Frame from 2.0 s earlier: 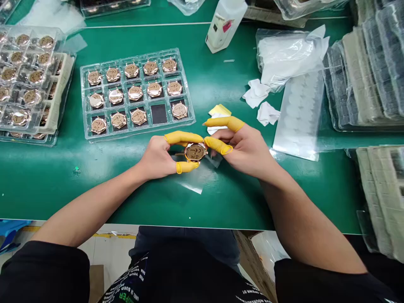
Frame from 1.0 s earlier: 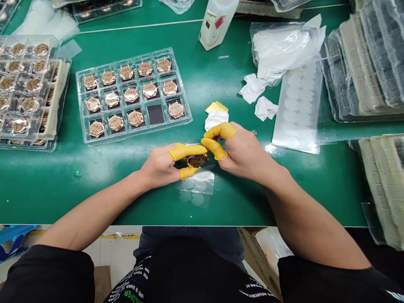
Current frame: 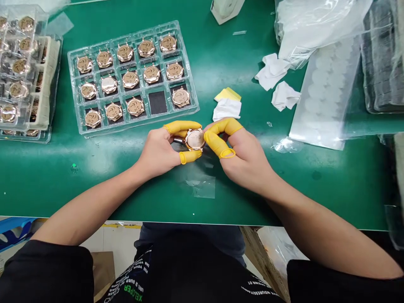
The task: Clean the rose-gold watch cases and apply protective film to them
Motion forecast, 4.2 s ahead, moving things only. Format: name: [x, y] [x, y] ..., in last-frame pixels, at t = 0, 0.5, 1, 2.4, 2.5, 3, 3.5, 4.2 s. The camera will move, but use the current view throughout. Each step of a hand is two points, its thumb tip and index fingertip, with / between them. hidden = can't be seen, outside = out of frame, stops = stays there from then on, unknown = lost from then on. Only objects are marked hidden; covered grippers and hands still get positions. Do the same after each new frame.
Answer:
rose-gold watch case: [195, 139] [196, 140] [197, 141] [195, 138] [192, 139] [193, 136] [208, 124] hidden
yellow and white pad: [227, 95] [227, 95] [227, 95] [222, 121] [207, 134] [219, 126] [231, 116] [248, 102]
clear sheet of round protective films: [202, 177] [200, 176] [198, 177] [199, 174] [199, 175] [198, 174] [206, 176] [191, 188]
left hand: [200, 155]/[200, 129] [199, 155]/[203, 131] [200, 155]/[203, 130] [199, 152]/[197, 127] [199, 152]/[197, 127] [198, 151]/[196, 126] [199, 150]/[202, 121] [198, 161]/[211, 161]
right hand: [205, 137]/[206, 140] [204, 138]/[206, 142] [202, 138]/[204, 141] [219, 128]/[226, 132] [209, 141]/[213, 144] [218, 132]/[220, 135] [202, 121]/[211, 100] [133, 114]/[142, 109]

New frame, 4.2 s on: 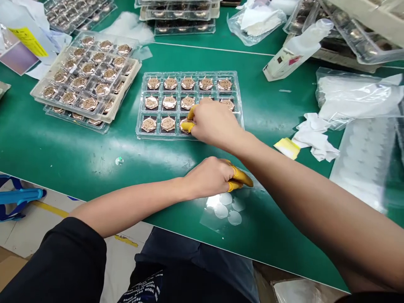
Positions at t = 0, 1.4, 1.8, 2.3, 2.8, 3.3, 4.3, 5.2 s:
rose-gold watch case: [185, 125] [227, 158] [226, 161] [229, 159] [229, 160] [226, 158] [231, 162] [229, 156]
small white wiping cloth: [308, 137] hidden [256, 150] [269, 154] [274, 155] [279, 156] [291, 149] [305, 116]
clear sheet of round protective films: [223, 209] [250, 193] [241, 199] [242, 198] [242, 198] [245, 198] [254, 192] [245, 198]
left hand: [237, 184]/[251, 187] [252, 175]/[243, 150] [242, 175]/[241, 151] [242, 174]/[243, 151] [242, 175]/[243, 154] [245, 174]/[242, 151] [246, 175]/[248, 153] [246, 172]/[243, 148]

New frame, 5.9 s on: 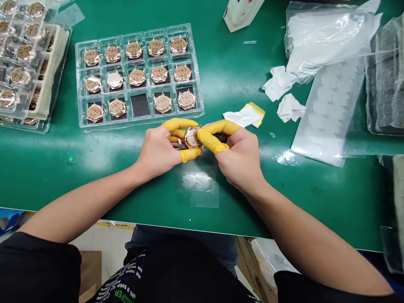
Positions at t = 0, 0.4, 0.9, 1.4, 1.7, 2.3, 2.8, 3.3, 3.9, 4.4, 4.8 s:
rose-gold watch case: [194, 137] [195, 137] [195, 137] [194, 136] [192, 137] [194, 138] [193, 140] [197, 138] [139, 111] [139, 109] [139, 107]
rose-gold watch case: [117, 108] [117, 108] [117, 108] [117, 108] [117, 108] [117, 108] [117, 108] [117, 108] [117, 108] [110, 106] [199, 140]
yellow and white pad: [255, 114] [255, 114] [255, 114] [217, 135] [207, 141] [202, 145] [201, 138] hidden hidden [258, 121] [258, 121]
clear sheet of round protective films: [200, 181] [200, 178] [200, 179] [198, 181] [193, 182] [193, 184] [192, 185] [194, 184] [186, 188] [182, 191] [190, 188]
left hand: [199, 155]/[199, 128] [201, 155]/[198, 128] [200, 154]/[198, 128] [198, 153]/[197, 128] [198, 154]/[197, 129] [196, 155]/[199, 129] [196, 156]/[200, 131] [202, 156]/[201, 129] [203, 157]/[207, 146] [189, 153]/[190, 151] [205, 157]/[202, 127]
right hand: [196, 134]/[199, 136] [250, 106]/[259, 93] [249, 120]/[261, 108] [208, 134]/[224, 141] [203, 143]/[206, 144] [214, 144]/[201, 149] [205, 142]/[202, 148] unknown

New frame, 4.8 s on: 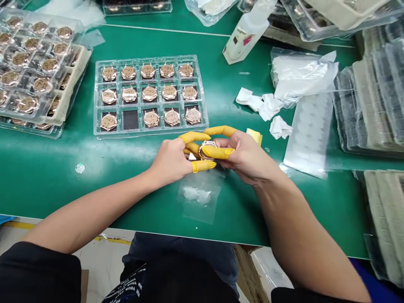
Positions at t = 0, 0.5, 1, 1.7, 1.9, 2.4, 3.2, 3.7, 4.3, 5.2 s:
rose-gold watch case: [208, 150] [205, 146] [203, 147] [203, 146] [204, 147] [203, 146] [206, 148] [211, 160] [205, 148] [204, 148]
small white wiping cloth: [249, 99] [244, 93] [204, 146] [212, 146] [209, 141] [208, 140] [232, 143] [231, 141] [231, 137] [236, 137]
clear sheet of round protective films: [199, 194] [204, 186] [203, 188] [203, 187] [205, 189] [204, 187] [210, 184] [211, 186] [207, 186] [206, 187]
left hand: [213, 166]/[210, 139] [210, 162]/[207, 138] [208, 162]/[207, 138] [208, 161]/[207, 138] [207, 162]/[207, 139] [207, 162]/[207, 139] [209, 162]/[209, 138] [208, 168]/[219, 152] [212, 164]/[208, 139] [208, 163]/[209, 139]
right hand: [198, 152]/[204, 134] [243, 90]/[245, 93] [213, 148]/[210, 145] [210, 146]/[206, 144] [210, 145]/[206, 143] [211, 145]/[208, 145] [218, 147]/[213, 135] [220, 149]/[220, 150] [230, 138]/[230, 138] [209, 147]/[210, 147]

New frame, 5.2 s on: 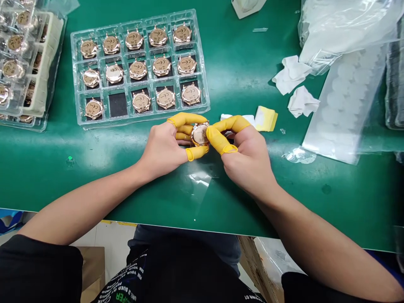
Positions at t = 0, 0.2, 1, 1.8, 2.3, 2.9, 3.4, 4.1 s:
yellow and white pad: [266, 119] [266, 119] [289, 107] [231, 132] [223, 137] [217, 137] [230, 120] [212, 142]
right hand: [206, 133]/[208, 134] [204, 134]/[206, 135] [254, 113]/[288, 103] [213, 128]/[231, 135] [208, 140]/[211, 136] [209, 139]/[219, 140] [223, 133]/[225, 129] [211, 138]/[211, 136]

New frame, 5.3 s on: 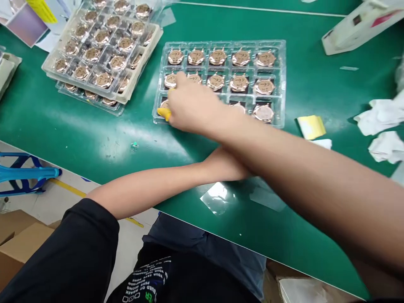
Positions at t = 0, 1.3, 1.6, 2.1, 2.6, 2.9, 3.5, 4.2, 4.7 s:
rose-gold watch case: [165, 108] [303, 151] [296, 149] [288, 150] [288, 149] [288, 148] [289, 145] [297, 141] [310, 146]
small white wiping cloth: [322, 144] [305, 144] [318, 153] [312, 152] [313, 148] [315, 151] [313, 157] [327, 139] [324, 133]
clear sheet of round protective films: hidden [288, 181] [278, 185] [272, 188] [274, 189] [274, 187] [273, 187] [291, 170] [285, 175]
right hand: [164, 112]/[172, 110] [300, 143]/[311, 140] [304, 148]/[301, 145] [289, 150]/[290, 149] [290, 146]/[286, 148] [287, 148]/[281, 149] [293, 148]/[284, 150] [312, 129]/[310, 128] [300, 151]/[299, 145]

